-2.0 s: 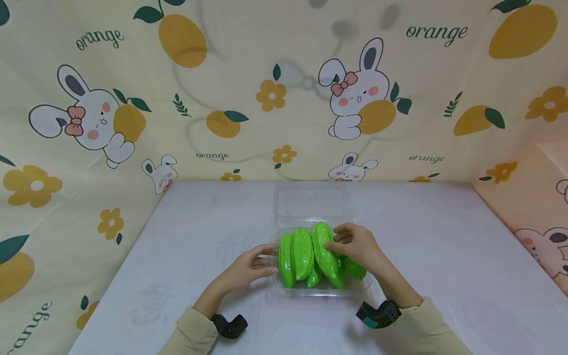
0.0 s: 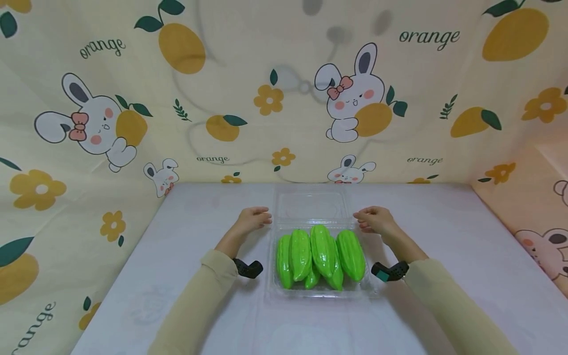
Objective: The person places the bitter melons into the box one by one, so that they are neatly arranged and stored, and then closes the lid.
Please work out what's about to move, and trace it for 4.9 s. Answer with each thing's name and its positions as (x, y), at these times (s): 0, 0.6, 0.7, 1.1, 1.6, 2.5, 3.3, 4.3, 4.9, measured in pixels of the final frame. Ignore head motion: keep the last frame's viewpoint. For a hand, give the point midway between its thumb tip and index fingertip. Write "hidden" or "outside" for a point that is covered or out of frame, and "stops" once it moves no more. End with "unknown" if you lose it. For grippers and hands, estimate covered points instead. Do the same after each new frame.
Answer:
left hand: (274, 212) (280, 213) (280, 213) (280, 211) (280, 209) (281, 209) (280, 211) (279, 205) (279, 194)
right hand: (361, 214) (357, 215) (357, 215) (358, 214) (362, 213) (363, 214) (367, 207) (370, 198) (372, 203)

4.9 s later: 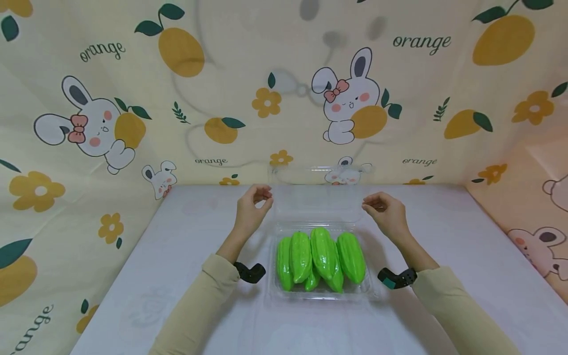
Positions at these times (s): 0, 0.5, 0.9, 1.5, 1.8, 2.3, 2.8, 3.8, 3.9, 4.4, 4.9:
clear plastic clamshell box: (319, 258) (319, 258) (319, 257) (316, 250) (315, 246) (316, 248) (317, 247) (316, 247) (316, 245) (316, 237) (316, 238)
left hand: (277, 195) (277, 196) (277, 202) (275, 209) (273, 213) (274, 217) (272, 217) (270, 231) (271, 233) (273, 240) (273, 244)
right hand: (369, 203) (370, 207) (371, 211) (368, 214) (365, 213) (369, 216) (375, 218) (380, 230) (380, 231) (376, 239) (375, 247)

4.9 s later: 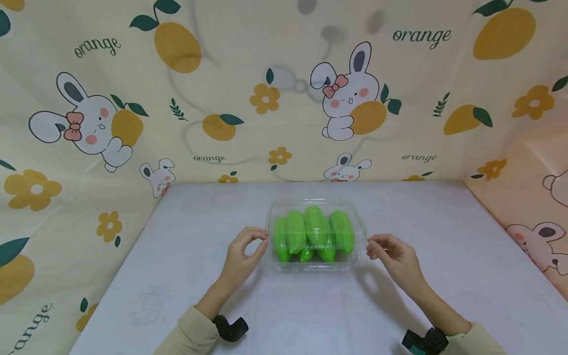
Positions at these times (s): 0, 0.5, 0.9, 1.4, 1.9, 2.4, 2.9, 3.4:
left hand: (273, 241) (274, 243) (274, 246) (275, 251) (275, 254) (274, 252) (276, 261) unknown
right hand: (375, 243) (374, 246) (374, 249) (372, 253) (372, 254) (371, 253) (367, 261) unknown

